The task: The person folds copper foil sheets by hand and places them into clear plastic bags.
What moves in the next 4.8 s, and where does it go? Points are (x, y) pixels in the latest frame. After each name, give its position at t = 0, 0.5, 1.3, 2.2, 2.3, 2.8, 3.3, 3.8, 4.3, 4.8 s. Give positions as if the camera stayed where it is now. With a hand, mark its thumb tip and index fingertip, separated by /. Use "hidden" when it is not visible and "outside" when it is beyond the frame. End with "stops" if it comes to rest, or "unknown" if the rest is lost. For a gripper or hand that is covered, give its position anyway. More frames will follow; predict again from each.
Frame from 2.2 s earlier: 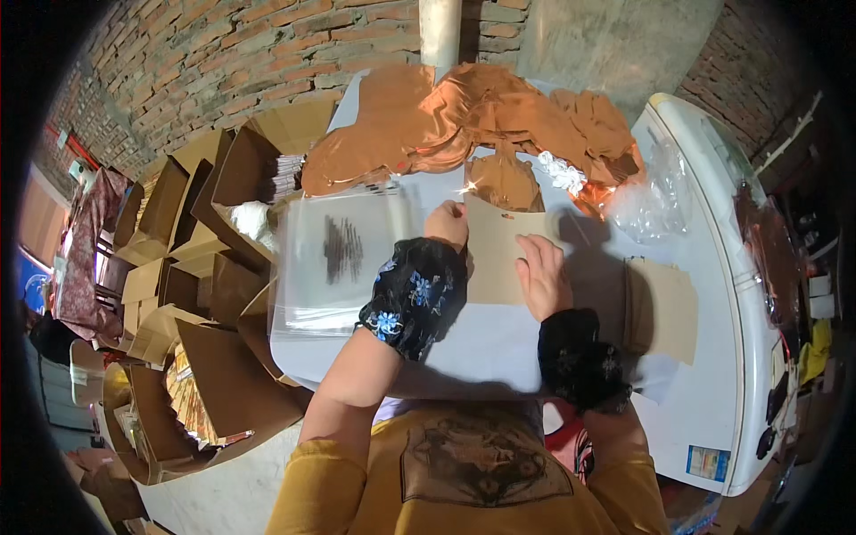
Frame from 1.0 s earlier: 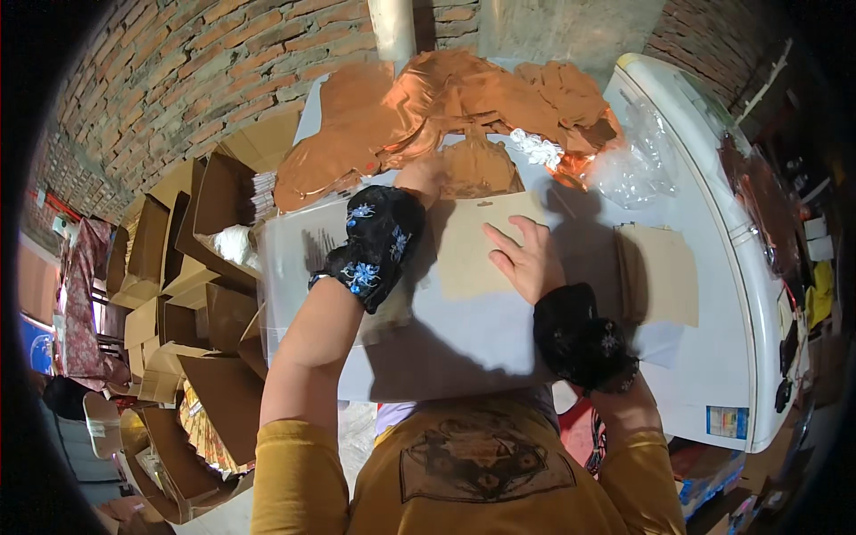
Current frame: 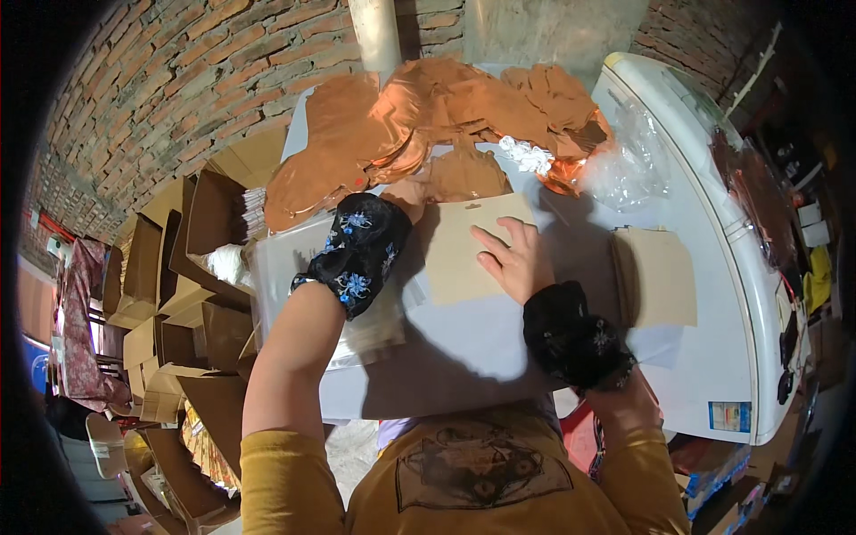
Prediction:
folded copper foil sheet: (464, 175) (464, 175) (462, 177) (483, 230) (484, 230) (482, 228) stops
left hand: (421, 196)/(437, 200) (417, 196)/(432, 194) (441, 174)/(426, 177) (439, 244)/(439, 235) (440, 246)/(441, 235) (469, 244)/(484, 223) (480, 254)/(491, 226) (477, 251)/(491, 228) (475, 256)/(495, 233) (477, 260)/(489, 235)
right hand: (483, 256)/(478, 231) (481, 261)/(476, 234) (481, 261)/(476, 233) (481, 260)/(492, 235) (481, 260)/(492, 235) (479, 263)/(499, 229) (488, 261)/(506, 229) (524, 245)/(518, 237) (507, 244)/(508, 223) (493, 224)/(492, 201)

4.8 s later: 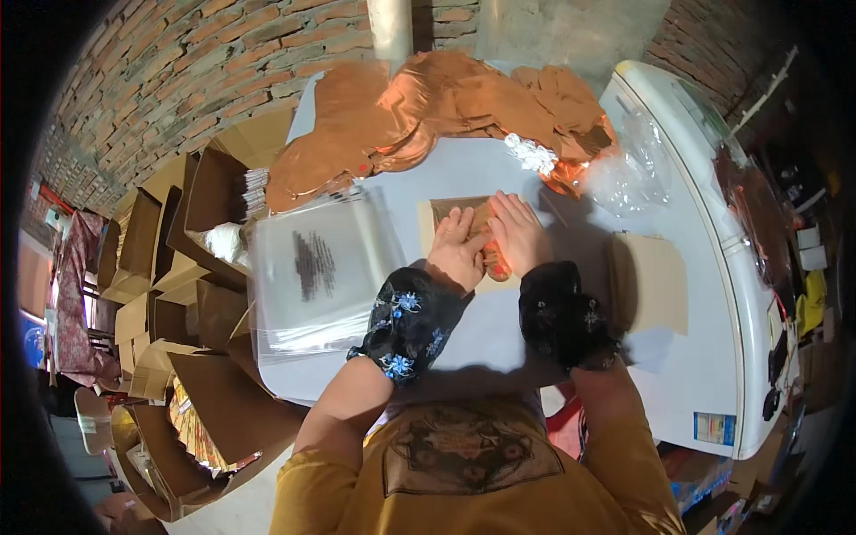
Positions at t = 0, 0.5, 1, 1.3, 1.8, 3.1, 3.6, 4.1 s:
beige backing card with hang slot: (471, 245) (471, 245) (471, 245) (471, 245) (506, 243) (623, 267) (634, 273) (634, 273)
left hand: (474, 255)/(487, 231) (485, 231)/(468, 200) (484, 233)/(465, 199) (480, 231)/(464, 197) (481, 234)/(465, 200) (474, 235)/(458, 201) (482, 236)/(467, 202) (463, 239)/(464, 223)
right hand: (492, 221)/(492, 198) (496, 223)/(494, 202) (493, 223)/(495, 200) (493, 221)/(493, 196) (541, 228)/(546, 217) (662, 271)/(670, 260) (510, 274)/(505, 255) (503, 263)/(508, 260)

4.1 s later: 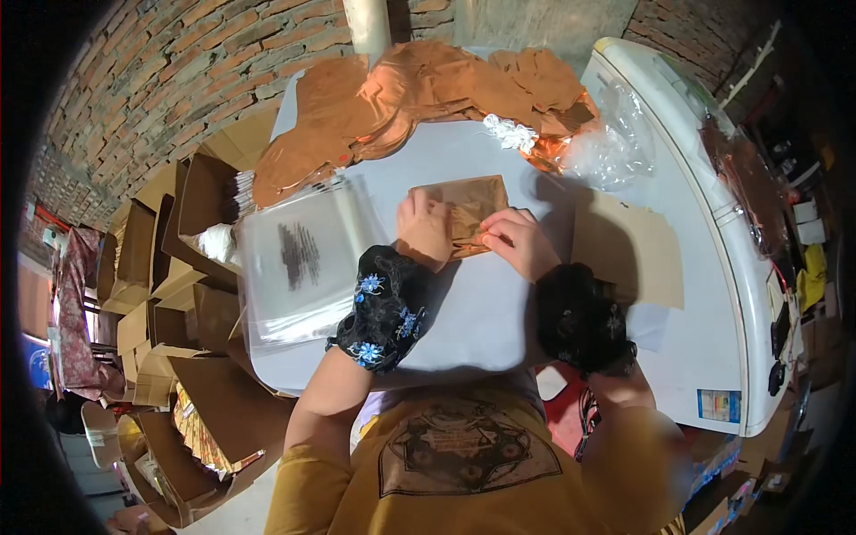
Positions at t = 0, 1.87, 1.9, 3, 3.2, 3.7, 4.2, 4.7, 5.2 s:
left hand: (447, 220)/(447, 204) (457, 262)/(465, 250) (456, 262)/(465, 250) (443, 246)/(456, 233) (442, 251)/(456, 237) (440, 243)/(453, 233) (420, 194)/(406, 186) (447, 211)/(448, 203) (443, 200)/(446, 205)
right hand: (488, 242)/(494, 238) (483, 242)/(487, 234) (483, 243)/(485, 234) (486, 258)/(482, 247) (485, 254)/(482, 242) (480, 252)/(478, 247) (480, 256)/(476, 249) (473, 265)/(479, 244) (473, 246)/(476, 236)

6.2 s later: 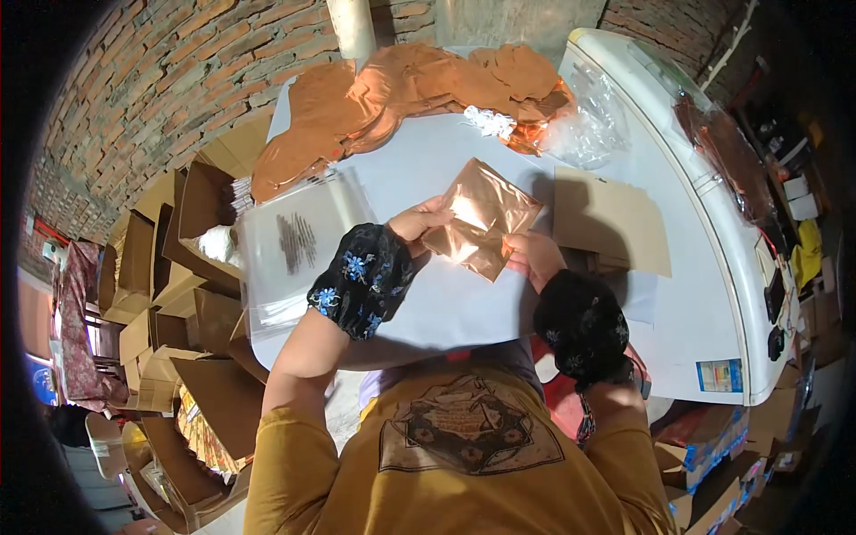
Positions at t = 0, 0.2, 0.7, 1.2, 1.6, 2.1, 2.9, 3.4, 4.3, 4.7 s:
folded copper foil sheet: (481, 218) (482, 218) (513, 231) (608, 281) (546, 254) (512, 245) (553, 247) (503, 246) (523, 242) (532, 230)
beige backing card with hang slot: (609, 221) (609, 221) (609, 221) (609, 219) (483, 231) stops
small white adhesive dot: hidden hidden hidden hidden hidden hidden hidden hidden (476, 137) (466, 204)
left hand: (456, 213)/(469, 198) (455, 213)/(468, 199) (479, 193)/(496, 199) (564, 221)/(551, 222) (475, 252)/(473, 258) (456, 264)/(455, 274) (449, 230)/(445, 250) (471, 154)/(462, 150) (470, 137)/(462, 137) (455, 206)/(454, 200)
right hand: (507, 233)/(502, 238) (509, 231)/(504, 236) (543, 253)/(535, 255) (625, 312)/(617, 301) (572, 277)/(561, 268) (538, 265)/(533, 265) (578, 274)/(572, 267) (532, 267)/(525, 267) (548, 269)/(540, 264) (559, 258)/(552, 257)

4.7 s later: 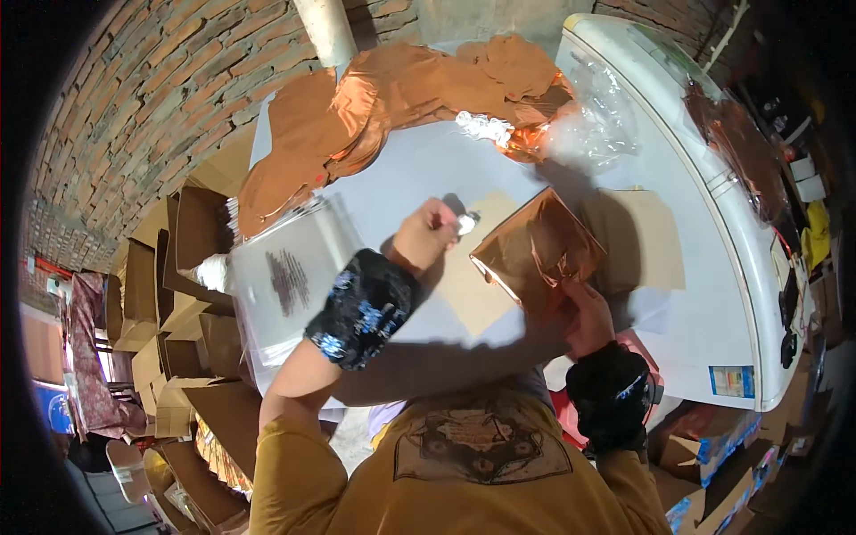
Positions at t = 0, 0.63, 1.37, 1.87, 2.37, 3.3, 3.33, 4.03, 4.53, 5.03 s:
folded copper foil sheet: (538, 250) (516, 256) (505, 254) (509, 253) (511, 250) (509, 255) (509, 254) (510, 255) (504, 255) (503, 257)
left hand: (453, 227)/(451, 222) (455, 229)/(463, 225) (439, 267)/(455, 250) (451, 276)/(464, 252) (456, 273)/(465, 254) (451, 281)/(453, 274) (452, 282)/(452, 273) (496, 309)/(498, 262) (502, 314)/(511, 274) (506, 317)/(516, 274)
right hand: (567, 280)/(560, 278) (544, 273)/(538, 274) (534, 273)/(528, 275) (535, 272)/(529, 273) (536, 269)/(530, 269) (529, 272)/(527, 273) (530, 272)/(527, 272) (525, 273)/(521, 274) (528, 270)/(525, 266) (531, 270)/(526, 264)

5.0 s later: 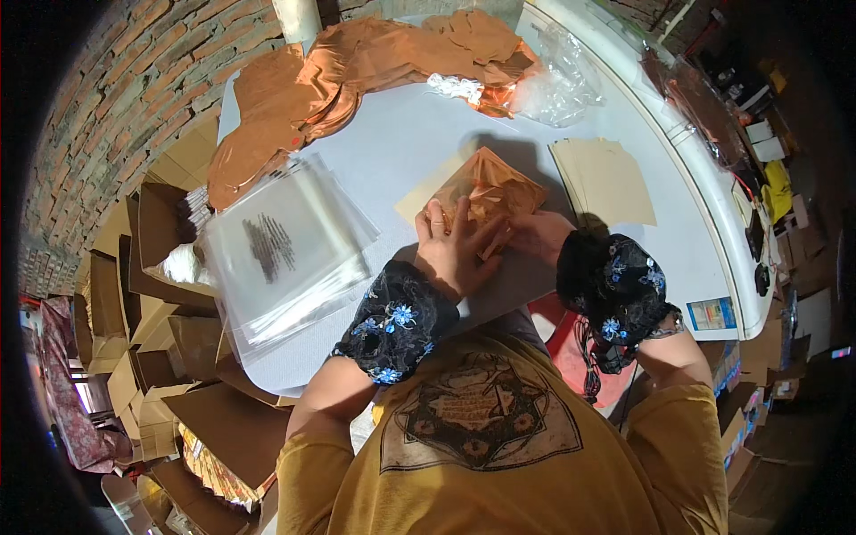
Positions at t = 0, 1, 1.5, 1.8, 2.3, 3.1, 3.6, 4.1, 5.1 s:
folded copper foil sheet: (483, 203) (472, 206) (472, 205) (470, 208) (472, 208) (464, 213) (466, 214) (455, 217) (465, 214)
left hand: (493, 259)/(499, 215) (489, 261)/(493, 224) (488, 261)/(496, 216) (488, 262)/(495, 214) (488, 263)/(494, 213) (491, 263)/(484, 219) (491, 261)/(472, 214) stops
right hand: (510, 215)/(504, 212) (496, 171)/(499, 156) (479, 162)/(484, 161) (475, 163)/(481, 162) (472, 158)/(473, 155) (473, 159)/(478, 158) (478, 156)/(478, 153) stops

